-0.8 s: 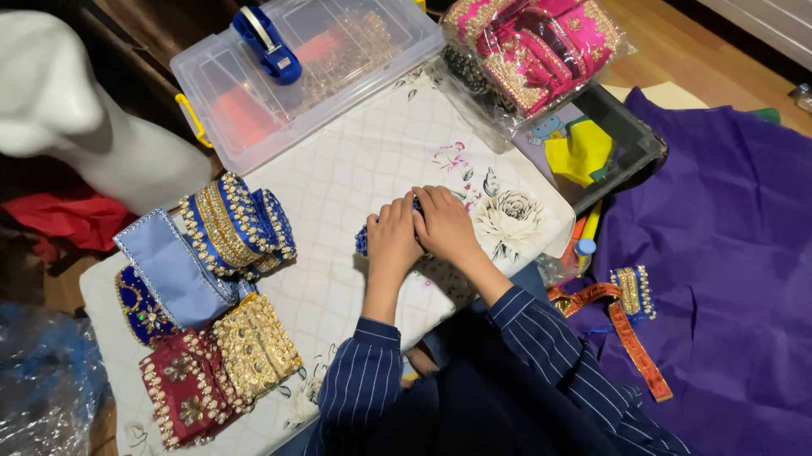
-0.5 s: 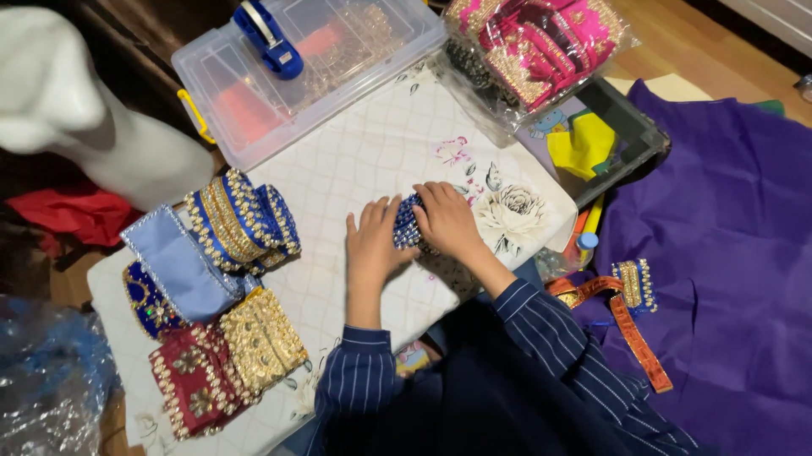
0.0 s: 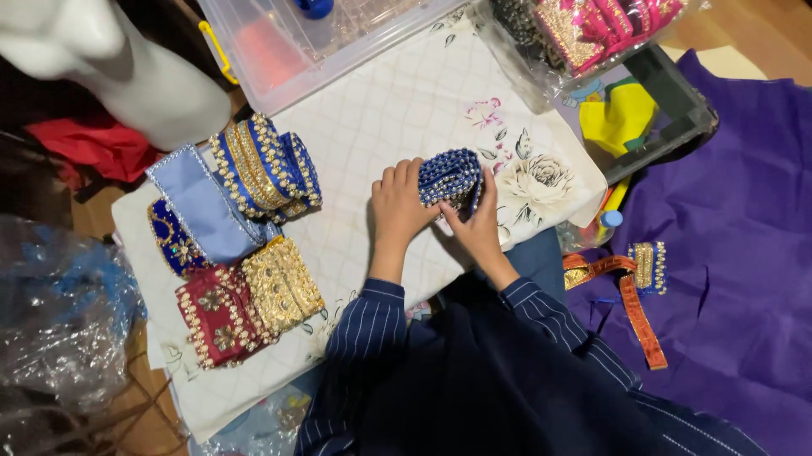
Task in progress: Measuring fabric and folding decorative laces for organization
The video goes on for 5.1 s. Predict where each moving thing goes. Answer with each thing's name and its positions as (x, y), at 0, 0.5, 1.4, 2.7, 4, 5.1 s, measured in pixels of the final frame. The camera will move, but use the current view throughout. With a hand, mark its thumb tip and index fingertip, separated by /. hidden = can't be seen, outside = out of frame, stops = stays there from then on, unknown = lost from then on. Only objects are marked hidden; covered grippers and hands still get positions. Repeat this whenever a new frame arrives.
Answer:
blue lace roll with gold band and pearl edging: (449, 180) (456, 177) (446, 174) (424, 172) (419, 188) (402, 216)
left hand: (443, 207)/(420, 159) (449, 199)/(433, 155) (441, 208)/(430, 154) (421, 177)/(399, 184) (417, 200)/(358, 173) (408, 203)/(364, 206)
right hand: (440, 205)/(485, 167) (468, 201)/(477, 209) (443, 174)/(432, 151) (429, 216)/(441, 184) (430, 212)/(429, 160) (402, 198)/(417, 186)

